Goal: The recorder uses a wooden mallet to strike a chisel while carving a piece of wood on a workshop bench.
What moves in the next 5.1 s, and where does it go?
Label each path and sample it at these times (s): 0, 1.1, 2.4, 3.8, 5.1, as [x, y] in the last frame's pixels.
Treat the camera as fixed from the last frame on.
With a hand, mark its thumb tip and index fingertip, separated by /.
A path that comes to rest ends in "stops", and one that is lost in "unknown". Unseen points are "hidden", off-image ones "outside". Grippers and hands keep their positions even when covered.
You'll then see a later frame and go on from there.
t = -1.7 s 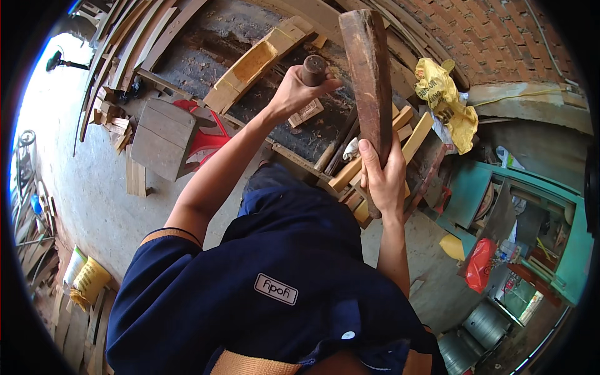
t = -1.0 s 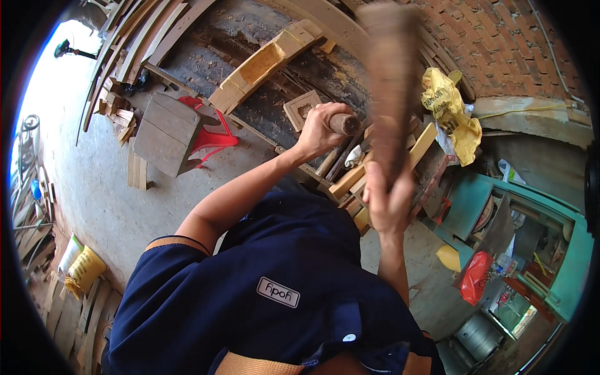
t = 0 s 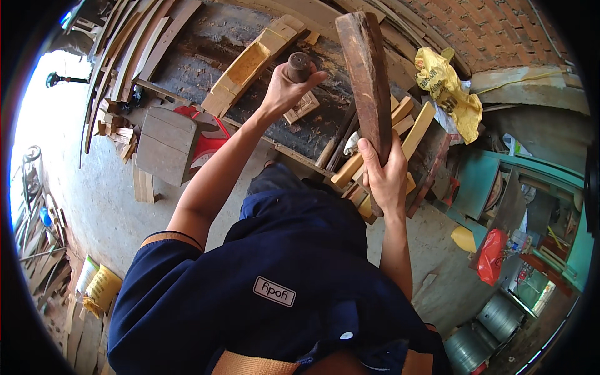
long wooden club mallet: [371, 103] [363, 95] [379, 103] [368, 108] [365, 92]
wooden-handled chisel: [298, 71] [296, 60] [298, 64] [308, 74] [281, 70]
left hand: [325, 77]/[314, 74] [324, 67]/[314, 65] [327, 71]/[315, 71] [334, 86]/[320, 84] [308, 68]/[296, 73]
right hand: [362, 139]/[369, 138] [356, 132]/[364, 125] [367, 143]/[374, 141] [360, 143]/[368, 143] [359, 142]/[371, 133]

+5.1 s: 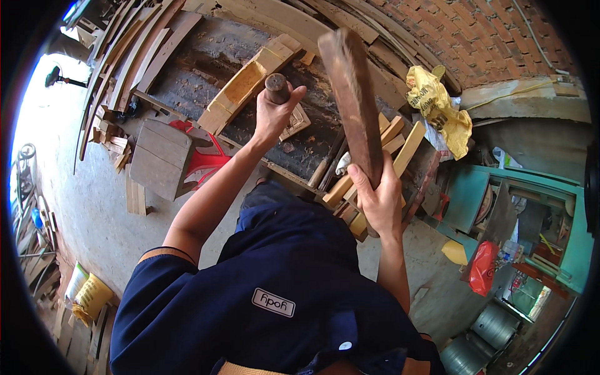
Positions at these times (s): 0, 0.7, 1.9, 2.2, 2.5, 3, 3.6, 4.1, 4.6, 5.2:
long wooden club mallet: [359, 117] [349, 129] [349, 106] [344, 114] [355, 99] [321, 109] [357, 117] [341, 114] [358, 171] [340, 185]
wooden-handled chisel: [277, 92] [262, 79] [271, 77] [272, 77] [281, 83] [277, 86] [277, 86] [270, 90] [273, 111] [273, 122]
left hand: [304, 91]/[292, 95] [290, 74]/[280, 81] [301, 79]/[294, 83] [299, 75]/[289, 81] [308, 83]/[298, 89] [303, 88]/[299, 87] [305, 85]/[295, 89] [295, 87]/[285, 88] [280, 126]/[271, 104] [283, 136]/[272, 107]
right hand: [352, 166]/[363, 157] [345, 163]/[355, 154] [348, 154]/[366, 135] [347, 159]/[365, 142] [351, 153]/[370, 137] [326, 156]/[344, 138] [347, 163]/[357, 153] [337, 157]/[355, 141] [350, 191]/[358, 188] [327, 202]/[333, 203]

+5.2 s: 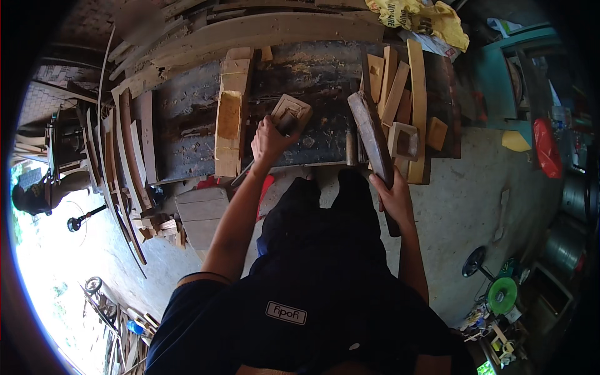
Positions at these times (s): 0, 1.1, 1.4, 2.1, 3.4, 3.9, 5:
long wooden club mallet: [375, 150] [390, 145] [392, 136] [429, 110] [435, 85] [343, 98] [395, 100]
wooden-handled chisel: [279, 129] [278, 92] [292, 78] [369, 137] [338, 108] [325, 104] [354, 130]
small square carved wood block: [292, 114] [303, 123] stops
left hand: [296, 136]/[269, 117] [301, 106]/[299, 91] [321, 77]/[318, 67] [374, 138]/[373, 117] [356, 105]/[344, 99] [347, 102]/[337, 87] [363, 134]/[360, 117]
right hand: [373, 174]/[380, 170] [383, 169]/[390, 170] [387, 165]/[394, 163] [413, 164]/[424, 141] [394, 155]/[412, 120] [356, 153]/[374, 135] [382, 172]/[400, 148]

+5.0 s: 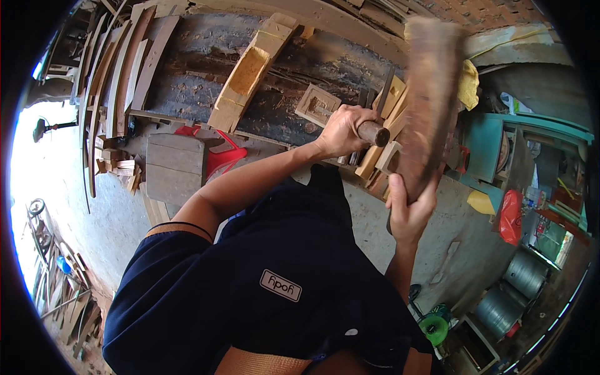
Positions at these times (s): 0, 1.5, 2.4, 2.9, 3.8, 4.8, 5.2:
long wooden club mallet: [425, 122] [392, 96] [440, 96] [398, 121] [391, 134] [395, 137] [397, 137]
wooden-handled chisel: [368, 132] [358, 106] [348, 84] [335, 37] [304, 118] [331, 56] [353, 68]
small square carved wood block: [318, 106] [318, 106] [318, 106] [318, 106] [319, 115] [339, 116] [339, 116]
left hand: [375, 139]/[379, 123] [372, 119]/[373, 104] [368, 99]/[361, 89] [354, 55]/[344, 50] [310, 129]/[297, 117] [348, 80]/[334, 71] [379, 88]/[362, 84]
right hand: [393, 175]/[409, 161] [372, 149]/[391, 141] [381, 146]/[402, 132] [377, 161]/[389, 154] [377, 169]/[383, 165] [380, 172]/[388, 166] [380, 172]/[391, 163]

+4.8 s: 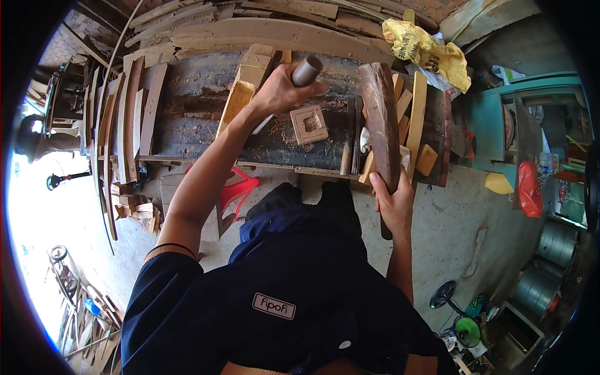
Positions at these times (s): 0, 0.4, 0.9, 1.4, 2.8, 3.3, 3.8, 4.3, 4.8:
long wooden club mallet: [382, 136] [384, 136] [425, 104] [351, 114] [383, 122] [427, 99] [368, 122] [420, 110] [353, 115]
wooden-handled chisel: [303, 75] [323, 81] [337, 103] [335, 117] [325, 86] [338, 107] [322, 97] [323, 102] [322, 106]
left hand: [323, 93]/[310, 87] [352, 93]/[336, 93] [358, 112]/[348, 108] [356, 123]/[360, 112] [348, 99]/[335, 100] [359, 120]/[347, 113] [346, 108]/[343, 99] [347, 114]/[339, 107] [344, 116]/[344, 102]
right hand: [374, 173]/[384, 167] [374, 174]/[386, 163] [382, 165]/[401, 145] [358, 163]/[377, 149] [376, 170]/[386, 161] [391, 173]/[407, 149] [366, 169]/[377, 158] [398, 171]/[404, 159] [354, 164]/[368, 148]

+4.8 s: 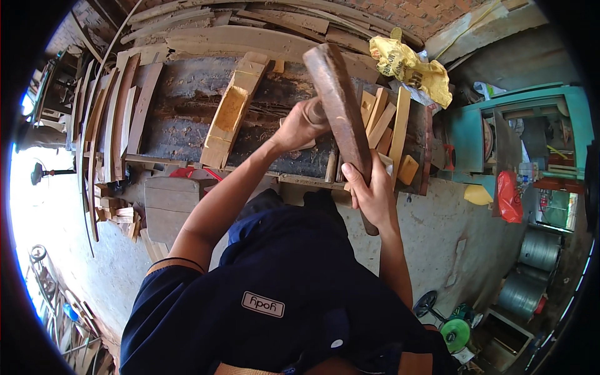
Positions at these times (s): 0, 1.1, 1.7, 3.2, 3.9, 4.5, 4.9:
long wooden club mallet: [345, 122] [344, 117] [366, 132] [389, 103] [372, 129] [337, 113] [353, 126]
wooden-handled chisel: [315, 112] [317, 112] [308, 99] [321, 112] [301, 103] [320, 122] [297, 93]
left hand: [335, 123]/[336, 110] [335, 124]/[339, 109] [331, 110]/[321, 107] [340, 124]/[332, 115] [326, 111]/[315, 110] [339, 135]/[337, 120] [320, 100]/[313, 100]
right hand: [345, 166]/[356, 153] [346, 162]/[361, 150] [362, 168]/[367, 166] [362, 160]/[381, 141] [363, 169]/[369, 166] [349, 161]/[370, 148] [350, 166]/[363, 159]

